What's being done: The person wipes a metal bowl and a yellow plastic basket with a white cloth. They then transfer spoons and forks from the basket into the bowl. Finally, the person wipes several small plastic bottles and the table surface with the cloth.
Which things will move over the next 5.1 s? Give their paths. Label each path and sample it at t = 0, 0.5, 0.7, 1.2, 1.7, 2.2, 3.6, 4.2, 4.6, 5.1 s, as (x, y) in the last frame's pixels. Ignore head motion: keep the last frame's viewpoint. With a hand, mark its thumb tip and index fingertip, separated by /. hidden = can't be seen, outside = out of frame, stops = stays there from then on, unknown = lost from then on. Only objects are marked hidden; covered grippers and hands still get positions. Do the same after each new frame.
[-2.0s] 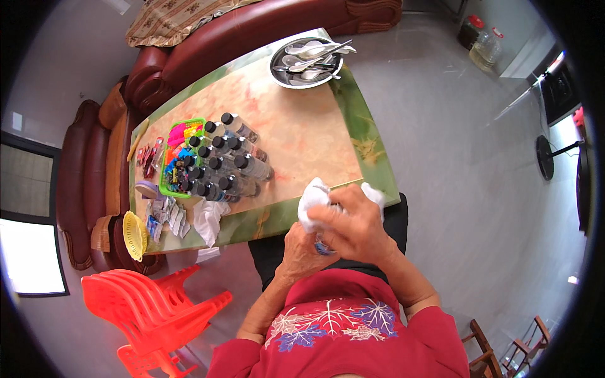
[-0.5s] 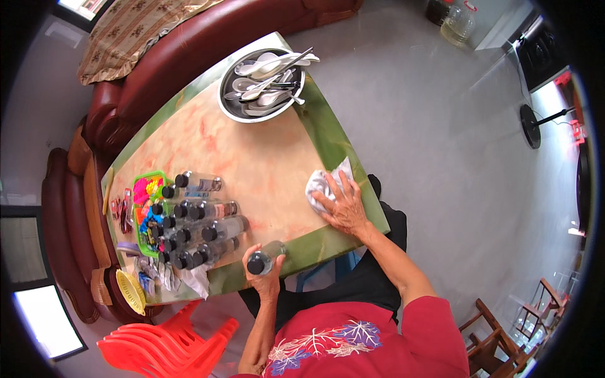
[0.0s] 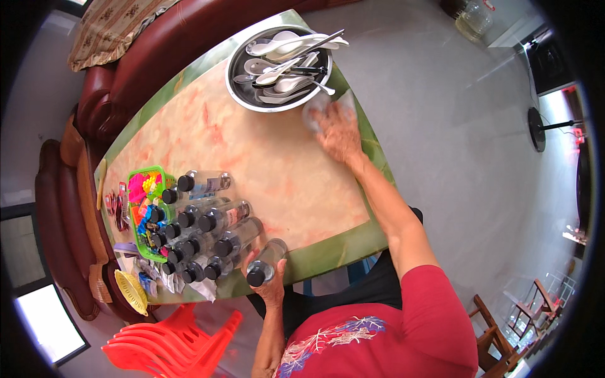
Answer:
white cloth: (326, 112) (307, 205) (259, 159) (255, 169) (325, 247) (326, 130) (299, 106) (303, 46) (263, 129) (371, 224)
clear bottle with black cap and blue label: (266, 263) (266, 262) (268, 264) (267, 257) (269, 247) (269, 236) stops
metal bowl of spoons: (279, 68) (279, 68) (279, 68) (279, 68) (279, 68) (279, 68) (218, 95) (214, 95) stops
left hand: (284, 261)/(255, 253) (289, 260)/(262, 253) (289, 261)/(267, 256) (286, 253)/(265, 246) (285, 238)/(266, 232) (310, 260)/(300, 256) (229, 130)/(229, 123) (224, 128)/(231, 124) (225, 123)/(222, 133) (334, 182)/(306, 165)
right hand: (317, 139)/(311, 115) (316, 229)/(301, 218) (267, 182)/(251, 169) (259, 191)/(245, 180) (333, 265)/(321, 260) (325, 154)/(315, 134) (303, 131)/(291, 113) (296, 64)/(288, 48) (268, 147)/(254, 138) (374, 246)/(365, 236)

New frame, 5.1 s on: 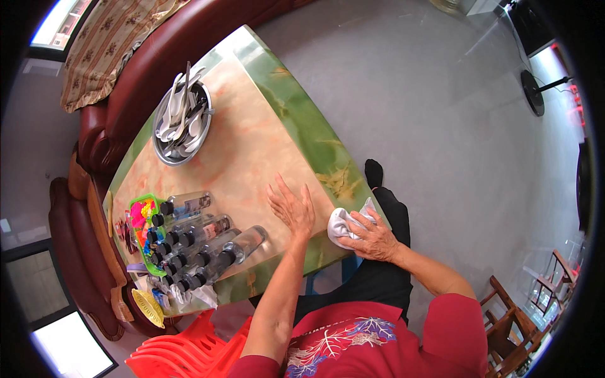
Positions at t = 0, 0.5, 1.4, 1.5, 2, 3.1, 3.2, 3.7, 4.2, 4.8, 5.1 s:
white cloth: (347, 224) (289, 115) (353, 214) (346, 194) (276, 94) (293, 245) (305, 253) (367, 207) (285, 192) (263, 201) (318, 224)
left hand: (306, 187)/(276, 176) (316, 207)/(294, 191) (307, 205)/(288, 190) (307, 205)/(288, 191) (312, 208)/(290, 193) (295, 256)/(276, 242) (300, 267)/(277, 252) (291, 279)/(258, 257) (300, 280)/(260, 257) (300, 280)/(261, 258) (291, 267)/(252, 256)
right hand: (354, 246)/(340, 237) (296, 139)/(281, 120) (359, 236)/(346, 223) (351, 216)/(341, 198) (272, 118)/(261, 100) (303, 264)/(292, 257) (317, 268)/(305, 264) (352, 225)/(353, 209) (287, 216)/(275, 202) (273, 219)/(260, 211) (329, 239)/(316, 231)

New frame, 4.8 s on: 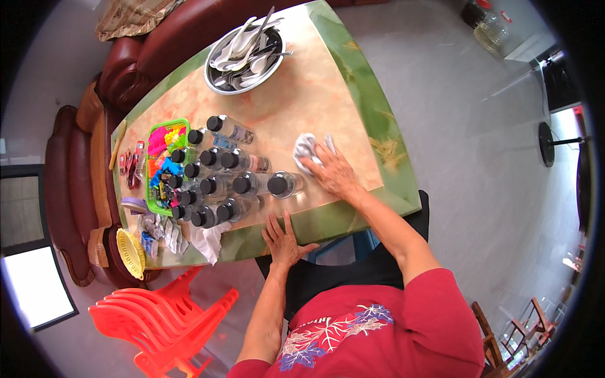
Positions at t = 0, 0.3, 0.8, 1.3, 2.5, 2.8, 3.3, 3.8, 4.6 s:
white cloth: (309, 151) (358, 186) (392, 146) (393, 151) (309, 205) (390, 175) (346, 183) (336, 202) (315, 222)
clear bottle with black cap and blue label: (285, 184) (285, 184) (297, 169) (324, 77) (329, 74) stops
clear bottle with black cap and blue label: (251, 183) (251, 183) (251, 183) (251, 183) (258, 183) (271, 189) (322, 205) (305, 228) (318, 256)
left hand: (317, 247)/(285, 213) (317, 227)/(282, 204) (308, 167)/(296, 165) (333, 90)/(314, 79) (251, 182)/(227, 177) (281, 188)/(262, 178) (319, 208)/(306, 193) (300, 229)/(291, 208) (307, 253)/(290, 221)
right hand: (314, 172)/(304, 160) (363, 205)/(356, 192) (384, 168)/(388, 146) (385, 174)/(386, 150) (317, 223)/(304, 216) (379, 195)/(384, 174) (347, 202)/(346, 179) (337, 199)/(328, 185) (311, 227)/(302, 206)

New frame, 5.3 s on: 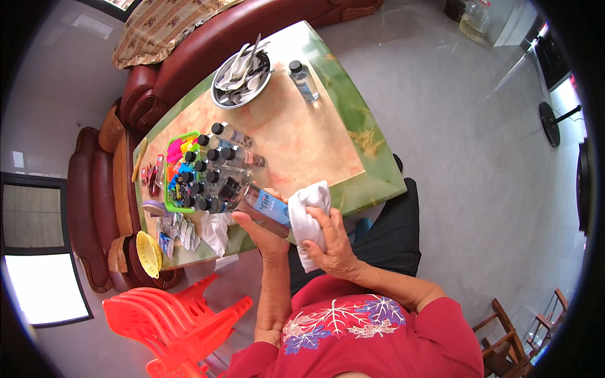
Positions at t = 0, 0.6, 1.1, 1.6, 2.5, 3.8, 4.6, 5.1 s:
white cloth: (308, 215) (313, 201) (290, 209) (285, 190) (347, 220) (303, 177) (295, 192) (309, 237)
clear bottle with black cap and blue label: (263, 205) (260, 206) (253, 201) (304, 230) (324, 236) (302, 218) (263, 205) (244, 209)
left hand: (228, 218)/(257, 184) (253, 199)/(254, 187) (248, 208)/(263, 187) (311, 227)/(300, 203) (345, 244)/(321, 219) (320, 222)/(302, 196) (244, 216)/(259, 185) (254, 200)/(243, 185)
right hand: (305, 240)/(311, 208) (319, 214)/(320, 188) (296, 234)/(287, 212) (285, 186)/(278, 180) (318, 210)/(334, 201) (314, 168)/(306, 170) (297, 188)/(291, 175) (313, 218)/(302, 223)

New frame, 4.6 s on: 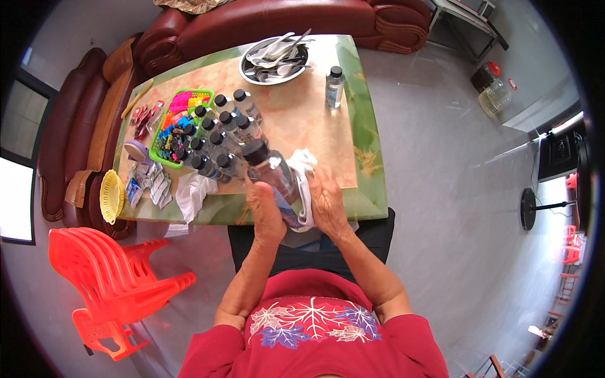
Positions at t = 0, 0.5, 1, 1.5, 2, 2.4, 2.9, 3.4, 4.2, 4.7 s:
white cloth: (303, 180) (299, 227) (302, 197) (300, 208) (322, 233) (362, 186) (359, 188) (362, 189) (369, 186) (325, 175)
clear bottle with black cap and blue label: (276, 180) (255, 177) (267, 198) (264, 196) (282, 179) (325, 131) (335, 104) stops
clear bottle with black cap and pink label: (251, 130) (251, 130) (251, 130) (251, 130) (251, 130) (251, 130) (251, 130) (251, 130) (296, 144) (308, 165)
left hand: (253, 184)/(270, 162) (266, 172)/(256, 155) (288, 223)/(285, 168) (281, 207)/(260, 163) (291, 181)/(277, 156) (334, 142)/(321, 129) (343, 115)/(329, 103) (297, 144)/(272, 143) (306, 160)/(288, 154) (329, 188)/(310, 168)
right hand: (309, 175)/(305, 163) (310, 210)/(295, 212) (302, 212)/(305, 185) (305, 200)/(296, 198) (319, 219)/(311, 222) (354, 201)/(361, 185) (351, 205)/(357, 188) (354, 205)/(360, 188) (364, 199)/(367, 183) (320, 183)/(334, 156)

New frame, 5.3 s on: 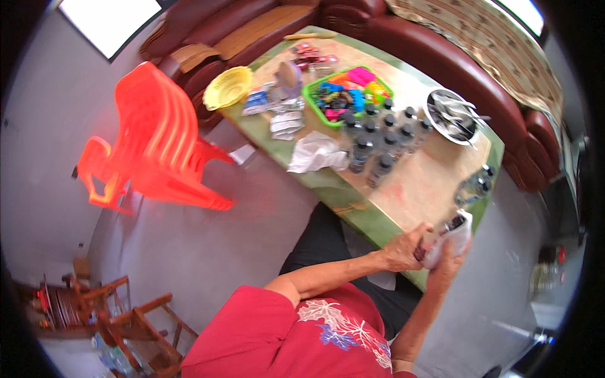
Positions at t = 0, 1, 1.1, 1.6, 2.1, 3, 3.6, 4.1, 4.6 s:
white cloth: (452, 240) (449, 258) (444, 261) (420, 262) (414, 256) (428, 230) (387, 259) (399, 267) (418, 251)
clear bottle with black cap and pink label: (437, 238) (420, 271) (419, 273) (421, 289) (420, 215) (411, 251) (408, 208) (409, 212) (423, 220)
left hand: (423, 263)/(427, 230) (393, 278)/(420, 251) (391, 274)/(420, 251) (394, 297)/(412, 265) (409, 218)/(412, 214) (408, 261)/(410, 238) (410, 217)/(402, 193) (406, 223)/(402, 196) (413, 236)/(410, 214)
right hand: (450, 238)/(461, 226) (443, 266)/(453, 248) (439, 266)/(444, 251) (425, 257)/(416, 250) (395, 262)/(418, 250) (432, 229)/(431, 217) (403, 247)/(395, 238) (399, 264)/(412, 255) (412, 252)/(426, 243)

